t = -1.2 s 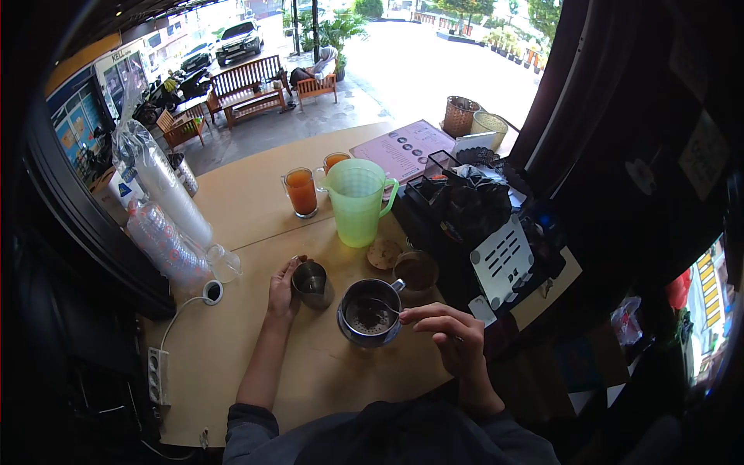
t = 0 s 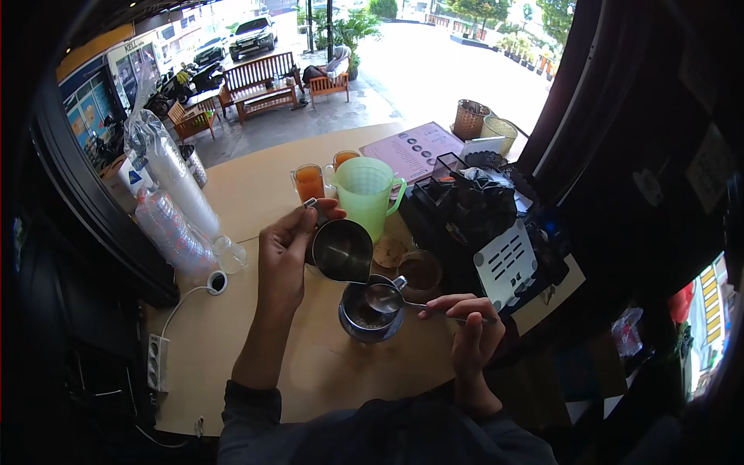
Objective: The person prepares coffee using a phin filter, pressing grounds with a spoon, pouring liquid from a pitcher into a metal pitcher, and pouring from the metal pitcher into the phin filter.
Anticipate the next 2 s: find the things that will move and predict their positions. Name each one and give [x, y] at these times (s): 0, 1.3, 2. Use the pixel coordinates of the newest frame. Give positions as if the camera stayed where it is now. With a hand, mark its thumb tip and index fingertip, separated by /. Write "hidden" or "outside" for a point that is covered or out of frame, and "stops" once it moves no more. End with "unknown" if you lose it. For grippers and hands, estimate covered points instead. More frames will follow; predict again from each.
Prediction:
small metal pitcher: [341, 250] [344, 257] [330, 263]
metal spoon: [418, 306] [401, 302] [392, 300]
left hand: [311, 208]/[333, 204] [318, 211]/[338, 210] [299, 219]/[319, 214]
right hand: [476, 315]/[450, 309] [418, 317]/[414, 308] [437, 297]/[415, 307]

